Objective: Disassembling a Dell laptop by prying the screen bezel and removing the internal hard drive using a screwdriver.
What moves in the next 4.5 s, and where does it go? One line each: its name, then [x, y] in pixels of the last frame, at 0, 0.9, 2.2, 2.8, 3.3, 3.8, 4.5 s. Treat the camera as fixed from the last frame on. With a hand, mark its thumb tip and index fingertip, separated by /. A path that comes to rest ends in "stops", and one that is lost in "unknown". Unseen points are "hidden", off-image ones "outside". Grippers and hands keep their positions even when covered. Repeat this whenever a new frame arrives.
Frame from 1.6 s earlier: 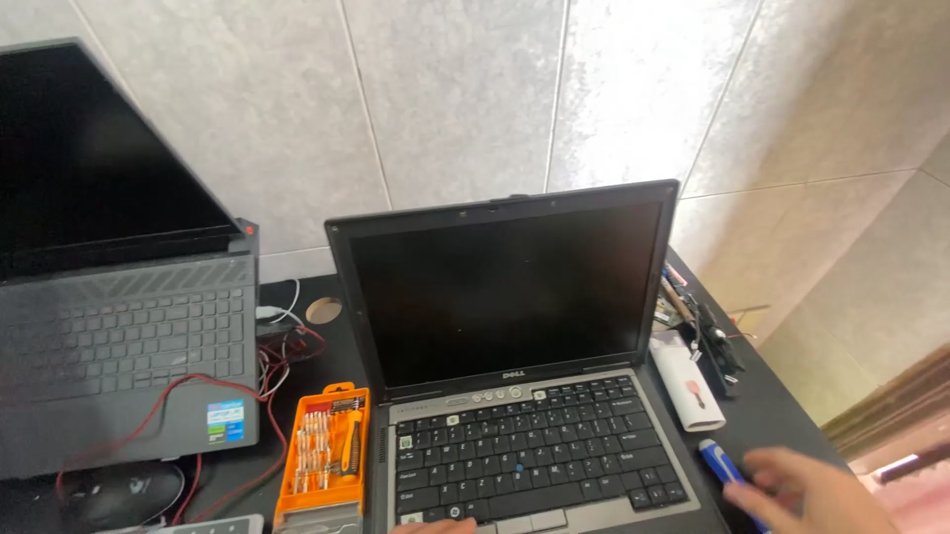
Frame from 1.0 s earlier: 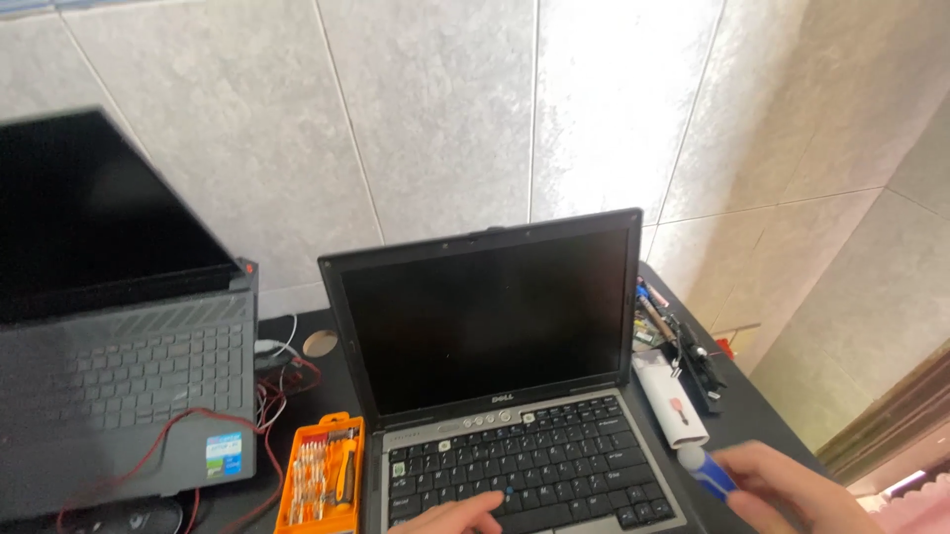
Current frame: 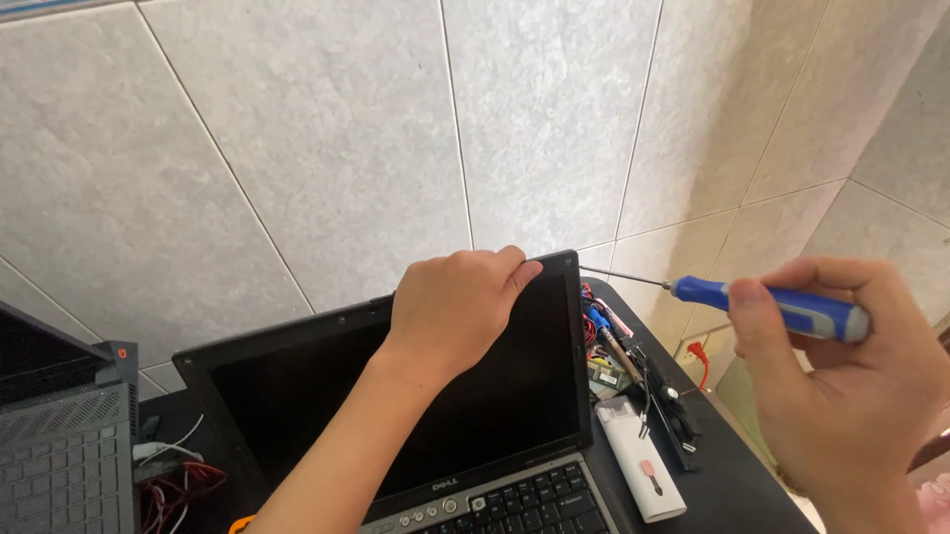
blue-handled screwdriver: [723, 295] [709, 285] [683, 299] [657, 317] [649, 316] [658, 318] [649, 316]
right hand: [743, 275]/[775, 280] [726, 268]/[756, 274] [683, 301]/[691, 303] [648, 329]/[670, 318] [652, 342]/[671, 311] [649, 350]/[678, 307] [640, 343]/[648, 307]

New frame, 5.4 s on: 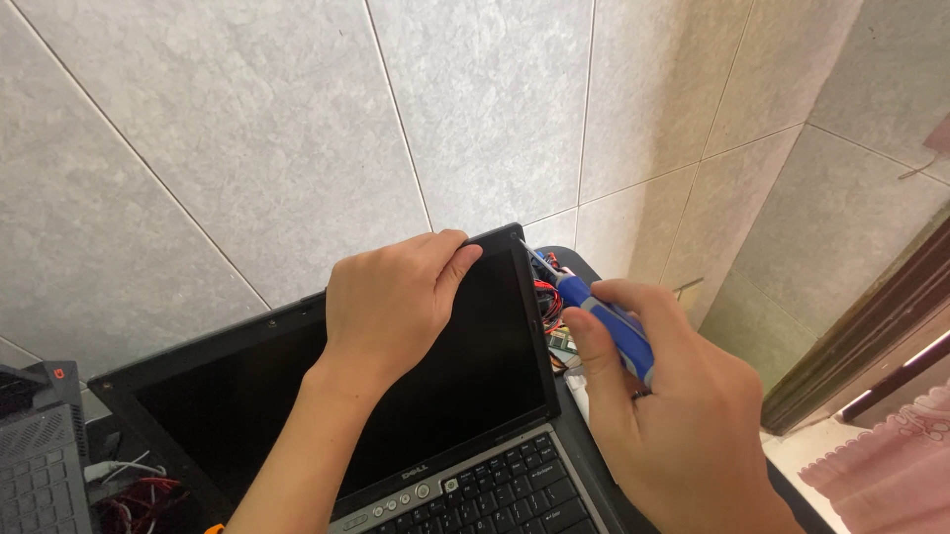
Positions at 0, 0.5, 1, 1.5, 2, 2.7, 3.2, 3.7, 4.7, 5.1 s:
blue-handled screwdriver: [589, 304] [586, 301] [629, 299] [617, 298] [609, 298] [627, 294] [592, 340] [447, 434] [117, 489] [120, 494]
grey Dell laptop: [413, 439] [411, 440] [413, 438] [414, 438] [413, 439] [404, 444] [387, 456] [365, 463] [357, 374] [372, 379]
left hand: [468, 250]/[442, 283] [469, 249]/[444, 282] [470, 250]/[447, 280] [470, 249]/[452, 276] [470, 249]/[447, 284] [387, 296]/[385, 266] [148, 414]/[106, 372] [139, 418]/[165, 387] [113, 422]/[134, 369] [106, 425]/[125, 371]
right hand: [579, 324]/[590, 305] [593, 328]/[580, 297] [633, 314]/[618, 292] [617, 308]/[611, 295] [606, 310]/[604, 292] [615, 318]/[627, 278] [589, 347]/[606, 324] [446, 527]/[440, 443] [108, 490]/[116, 483] [113, 485]/[129, 485]

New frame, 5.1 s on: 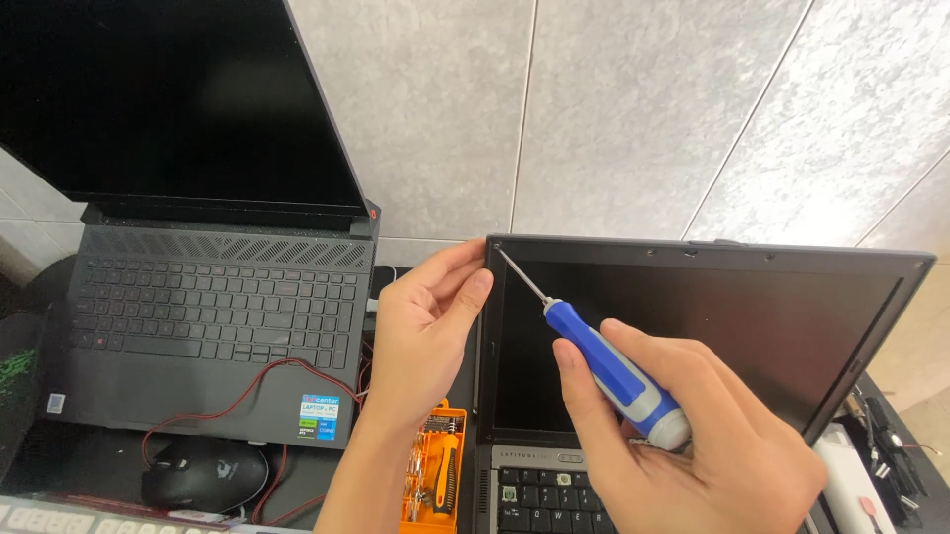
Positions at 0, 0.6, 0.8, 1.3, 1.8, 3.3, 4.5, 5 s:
blue-handled screwdriver: [586, 341] [517, 357] [533, 345] [516, 349] [506, 344] [545, 338] [697, 420] outside
grey Dell laptop: [727, 341] [692, 406] [693, 406] [689, 409] [680, 411] [724, 415] [646, 424] [663, 426]
right hand: [575, 331]/[606, 338] [460, 412]/[534, 349] [515, 364]/[550, 344] [495, 370]/[533, 346] [479, 398]/[502, 376] [531, 407]/[559, 364] [710, 494]/[711, 445] outside

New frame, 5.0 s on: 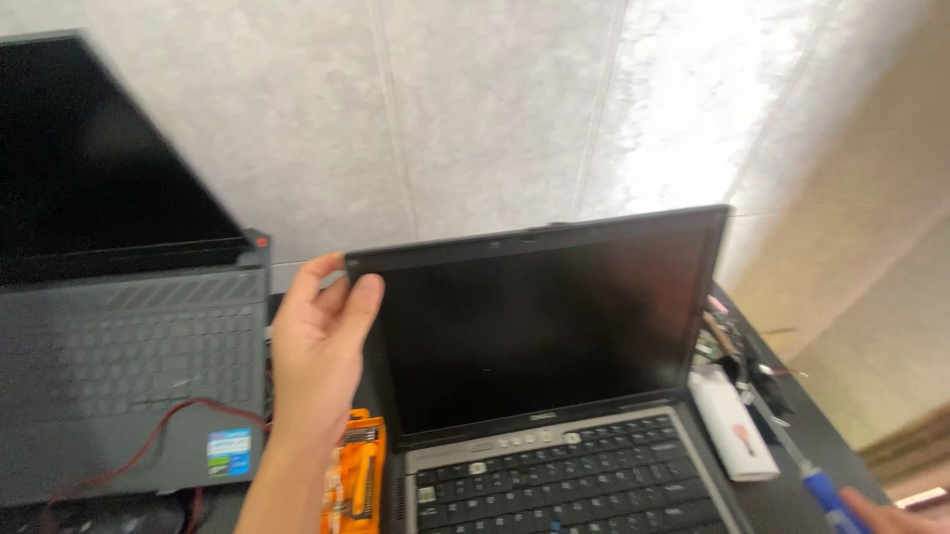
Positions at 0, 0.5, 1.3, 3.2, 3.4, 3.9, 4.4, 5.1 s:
blue-handled screwdriver: [822, 490] outside outside stops
grey Dell laptop: [542, 398] [552, 399] [554, 412] [562, 526] [566, 529] outside [586, 519] [681, 499]
left hand: [371, 283]/[358, 260] [372, 281]/[366, 257] [386, 272]/[382, 249] outside outside outside outside outside
right hand: [839, 488]/[841, 488] outside/[948, 496] [784, 457]/[802, 421] outside outside unknown

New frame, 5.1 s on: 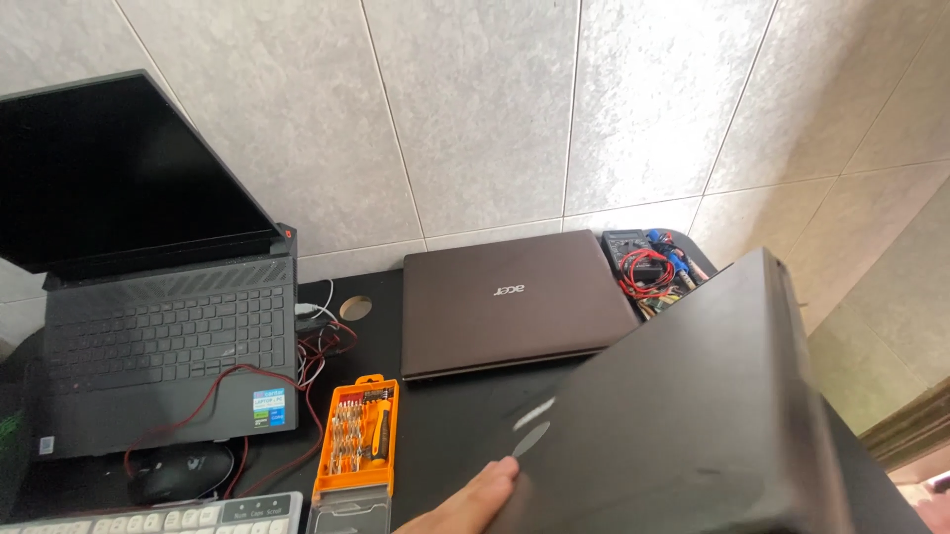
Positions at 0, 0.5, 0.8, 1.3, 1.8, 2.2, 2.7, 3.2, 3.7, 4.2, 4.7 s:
blue-handled screwdriver: [692, 458] [692, 458] [692, 458] [692, 458] [692, 458] [692, 458] [692, 458] [692, 458] [690, 443] [694, 438] [635, 454]
grey Dell laptop: [653, 438] [531, 394] [537, 433] [554, 480] [560, 479] [565, 482] [560, 475] [555, 472] [562, 473] [559, 474] [562, 482]
right hand: [851, 436]/[823, 434] [632, 423]/[624, 426] [645, 433]/[670, 470] [658, 477]/[707, 524] [666, 486]/outside [662, 483]/outside [654, 475]/[712, 527] [666, 474]/[709, 517] [729, 482]/[735, 466] [777, 476]/[771, 456] [724, 434]/[701, 412]

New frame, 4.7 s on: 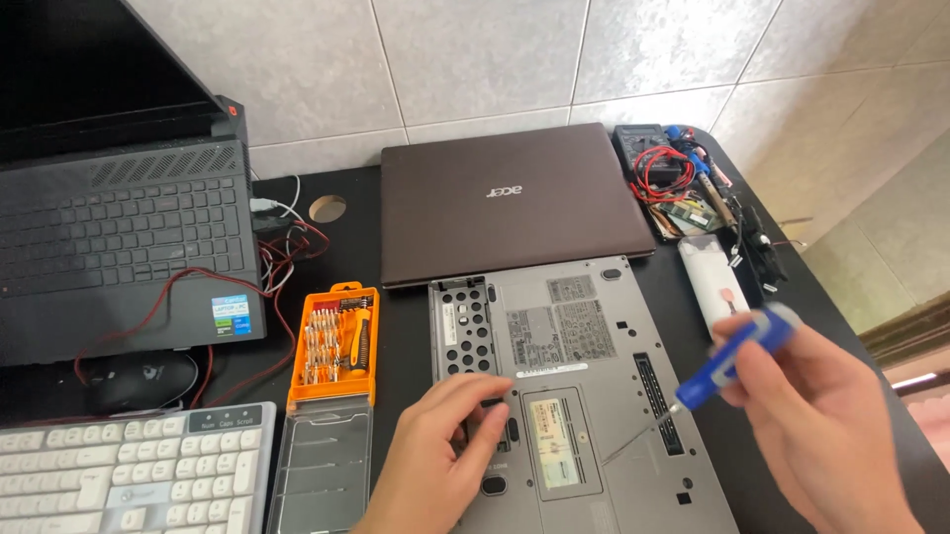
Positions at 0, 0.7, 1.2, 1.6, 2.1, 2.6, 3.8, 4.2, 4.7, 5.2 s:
blue-handled screwdriver: [704, 384] [607, 333] [612, 335] [615, 334] [609, 340] [611, 339] [605, 311] [637, 287] [609, 298] [604, 303]
left hand: [501, 411]/[515, 391] [479, 393]/[491, 379] [482, 397]/[494, 384] [481, 396]/[494, 385] [475, 394]/[491, 385] [471, 395]/[490, 385] [518, 358]/[528, 350] [472, 322]/[495, 320] [469, 327]/[486, 330] [477, 329]/[493, 336]
right hand: [746, 350]/[719, 325] [612, 293]/[598, 292] [615, 295]/[601, 294] [622, 298]/[609, 298] [617, 301]/[606, 301] [619, 301]/[607, 301] [613, 273]/[602, 273] [659, 248]/[634, 267] [634, 267]/[618, 278] [630, 271]/[614, 283]

